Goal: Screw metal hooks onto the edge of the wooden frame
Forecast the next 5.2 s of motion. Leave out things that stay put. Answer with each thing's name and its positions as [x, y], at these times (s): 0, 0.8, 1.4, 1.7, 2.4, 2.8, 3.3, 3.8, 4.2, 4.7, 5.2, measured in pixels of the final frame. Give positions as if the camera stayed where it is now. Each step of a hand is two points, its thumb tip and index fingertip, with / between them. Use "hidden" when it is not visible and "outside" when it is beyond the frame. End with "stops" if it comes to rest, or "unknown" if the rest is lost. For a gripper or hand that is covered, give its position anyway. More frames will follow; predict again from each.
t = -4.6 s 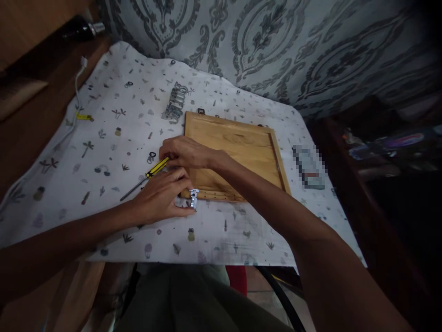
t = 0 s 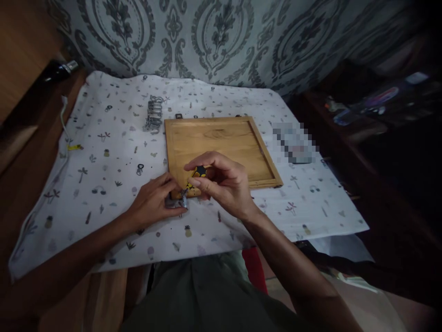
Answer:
yellow and black screwdriver: [193, 180] [188, 183] [193, 189] [193, 189] [188, 182] [186, 183] [185, 187] [195, 180] [197, 178] [201, 174] [200, 168]
right hand: [186, 180]/[190, 172] [185, 183]/[179, 171] [190, 180]/[180, 165] [185, 189]/[189, 172] [180, 191]/[179, 180] [180, 195]/[181, 184] [177, 200]/[183, 188] [187, 182]/[193, 180] [189, 179]/[193, 177] [192, 175]/[196, 174] [194, 163]/[198, 164]

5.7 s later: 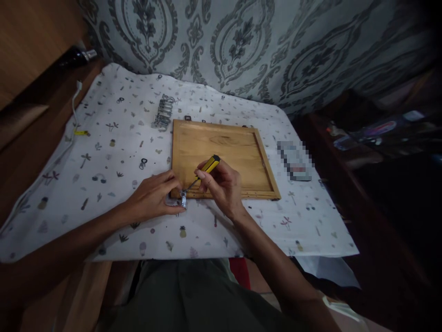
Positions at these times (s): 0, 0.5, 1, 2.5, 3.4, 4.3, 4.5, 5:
yellow and black screwdriver: [203, 172] [205, 176] [213, 174] [146, 160] stops
left hand: [181, 206]/[178, 194] [182, 206]/[180, 192] [182, 207]/[181, 192] [148, 126]/[151, 125] [148, 124]/[148, 132] [200, 182]/[196, 185] [195, 179]/[197, 184] [198, 209]/[195, 191]
right hand: [194, 172]/[199, 174] [197, 175]/[200, 176] [209, 172]/[209, 170] [154, 151]/[157, 148] [166, 144]/[165, 147] [204, 207]/[204, 213] [201, 203]/[201, 211] [197, 202]/[197, 212]

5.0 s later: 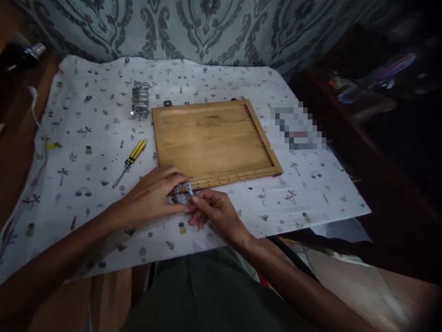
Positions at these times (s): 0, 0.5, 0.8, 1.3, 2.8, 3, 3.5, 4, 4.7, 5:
left hand: [192, 204]/[187, 185] [193, 206]/[188, 186] [197, 205]/[186, 188] [194, 201]/[187, 188] [195, 200]/[185, 191] [194, 200]/[185, 191] [193, 200]/[184, 190] [173, 172]/[172, 167] [125, 120]/[134, 121] [127, 121]/[132, 122]
right hand: [189, 198]/[192, 207] [187, 197]/[191, 208] [188, 196]/[192, 210] [189, 194]/[193, 210] [207, 202]/[194, 210] [205, 202]/[191, 209] [207, 201]/[190, 202] [210, 198]/[192, 203] stops

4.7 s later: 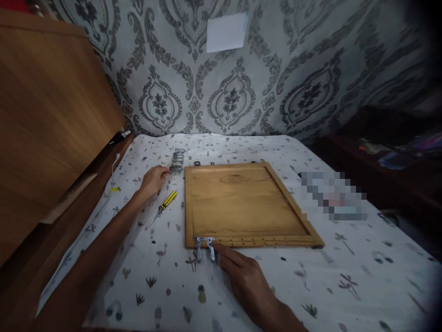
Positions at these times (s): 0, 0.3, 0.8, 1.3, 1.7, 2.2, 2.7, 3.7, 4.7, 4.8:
left hand: [165, 174]/[170, 174] [166, 174]/[169, 175] [166, 172]/[167, 173] [165, 173]/[165, 176] [206, 226]/[204, 226] [209, 235]/[209, 240] stops

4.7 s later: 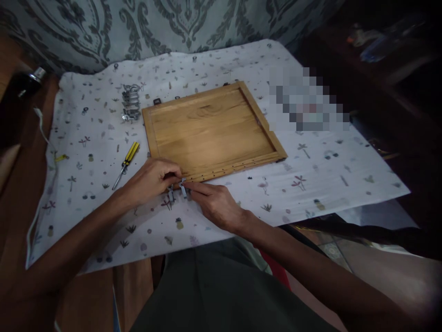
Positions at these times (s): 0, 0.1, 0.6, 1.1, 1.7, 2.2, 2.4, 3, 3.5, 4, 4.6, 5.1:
left hand: [179, 178]/[178, 183] [179, 177]/[179, 183] [183, 179]/[178, 185] [182, 179]/[180, 183] [181, 178]/[180, 182] [181, 178]/[179, 183] [181, 177]/[178, 183] [118, 131]/[126, 131] [124, 136]/[128, 138] [123, 141]/[125, 144] [116, 142]/[118, 147] [133, 156]/[125, 160]

